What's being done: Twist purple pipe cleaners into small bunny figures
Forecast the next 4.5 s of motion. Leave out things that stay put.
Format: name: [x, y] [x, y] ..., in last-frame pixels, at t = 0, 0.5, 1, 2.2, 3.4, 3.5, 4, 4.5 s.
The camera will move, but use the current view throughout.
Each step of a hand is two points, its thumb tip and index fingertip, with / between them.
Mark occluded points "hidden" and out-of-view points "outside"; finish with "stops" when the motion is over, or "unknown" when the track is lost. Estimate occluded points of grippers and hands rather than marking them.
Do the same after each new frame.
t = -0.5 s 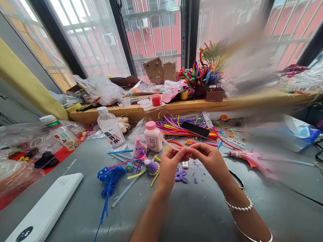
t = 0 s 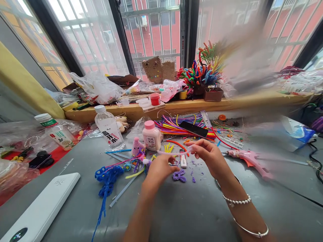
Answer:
pale pink pipe cleaner: [176, 155] [183, 159] [189, 159] [177, 167] [178, 166] stops
purple pipe cleaner bunny figure: [179, 176] [183, 173] [184, 149] stops
left hand: [179, 170]/[177, 163] [181, 175]/[180, 173] [190, 154]/[186, 149] [185, 149]/[186, 147] stops
right hand: [192, 146]/[194, 150] [196, 144]/[195, 142] [191, 145]/[191, 147] [189, 147]/[190, 149] [190, 146]/[191, 146] stops

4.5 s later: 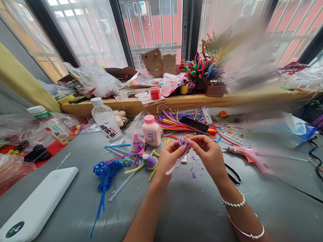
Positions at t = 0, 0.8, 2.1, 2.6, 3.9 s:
pale pink pipe cleaner: [179, 160] [186, 160] [184, 145] [185, 145] [188, 153]
purple pipe cleaner bunny figure: [184, 143] [174, 144] [170, 145] [170, 146] [173, 151]
left hand: [188, 146]/[188, 143] [183, 142]/[180, 143] [185, 144]/[178, 142] [187, 145]/[178, 144] [187, 147]/[190, 159]
right hand: [190, 142]/[190, 141] [190, 143]/[188, 143] [189, 145]/[186, 146] [189, 146]/[186, 149] [188, 148]/[190, 152]

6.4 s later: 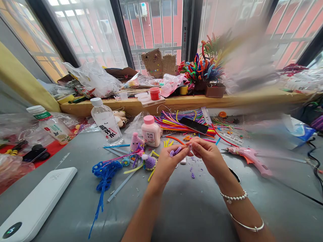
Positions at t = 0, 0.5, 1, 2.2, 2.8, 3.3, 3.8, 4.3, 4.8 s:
purple pipe cleaner bunny figure: [175, 152] [179, 155] [179, 157] [176, 153] [186, 163] [183, 160] [179, 155] stops
left hand: [191, 148]/[192, 154] [187, 151]/[188, 149] [188, 153]/[188, 152] [191, 152]/[192, 159] [186, 151]/[191, 148] [187, 150]/[189, 148] stops
right hand: [191, 144]/[186, 147] [189, 144]/[188, 146] [189, 148]/[190, 152] [192, 148]/[192, 152] [193, 143]/[194, 151] [192, 145]/[192, 149] [190, 145]/[189, 148] [189, 146]/[188, 148] [189, 150]/[188, 153]

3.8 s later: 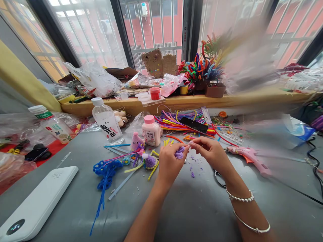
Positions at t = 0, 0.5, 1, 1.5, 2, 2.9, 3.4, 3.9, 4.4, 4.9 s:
pale pink pipe cleaner: [189, 146] [188, 147] [189, 148] [184, 153] [185, 154] [189, 153] [188, 146] [189, 143] [189, 143] [191, 144]

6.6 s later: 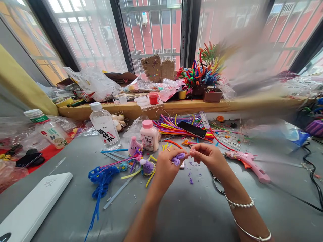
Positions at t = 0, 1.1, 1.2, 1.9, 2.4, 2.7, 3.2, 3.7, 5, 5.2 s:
pale pink pipe cleaner: [189, 155] [189, 152] [189, 154] [184, 164] [187, 151] [188, 150] [185, 169] [184, 165] [187, 151] [185, 165]
purple pipe cleaner bunny figure: [178, 159] [179, 157] [178, 156] [176, 154] [179, 157] [188, 165] [180, 158] [176, 156] [183, 161] [174, 156]
left hand: [187, 155]/[190, 156] [186, 154]/[190, 157] [187, 153]/[189, 161] [189, 153]/[187, 161] [182, 153]/[188, 150] [187, 157]/[189, 151] [187, 154]/[189, 163] [182, 150]/[185, 155] [185, 154]/[186, 154] [187, 152]/[188, 156]
right hand: [189, 152]/[191, 156] [192, 147]/[191, 152] [192, 147]/[191, 153] [190, 150]/[189, 153] [192, 149]/[193, 153] [190, 149]/[191, 154] [190, 152]/[192, 158] [191, 148]/[193, 154] [190, 147]/[189, 151] [188, 150]/[185, 149]

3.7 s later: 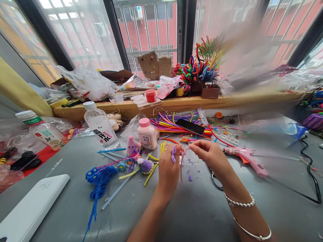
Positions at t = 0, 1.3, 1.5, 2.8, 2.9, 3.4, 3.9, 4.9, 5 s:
pale pink pipe cleaner: [182, 163] [184, 148] [182, 163] [173, 172] [173, 171] [170, 176] [168, 174] [172, 153] [173, 155]
purple pipe cleaner bunny figure: [174, 155] [181, 159] [171, 154] [173, 154] [175, 153] [176, 157] [176, 157] [181, 153] [181, 154]
left hand: [179, 148]/[183, 153] [182, 152]/[184, 152] [185, 150]/[186, 154] [185, 155]/[181, 160] [184, 150]/[182, 162] [192, 161]/[187, 173] [193, 166]/[185, 177] [187, 152]/[185, 153] [187, 153]/[185, 155]
right hand: [189, 146]/[191, 152] [187, 145]/[187, 149] [186, 148]/[182, 147] [182, 148]/[180, 150] [185, 149]/[184, 152] [184, 155]/[184, 156] [182, 154]/[184, 153] [187, 150]/[190, 154] [186, 150]/[190, 154]

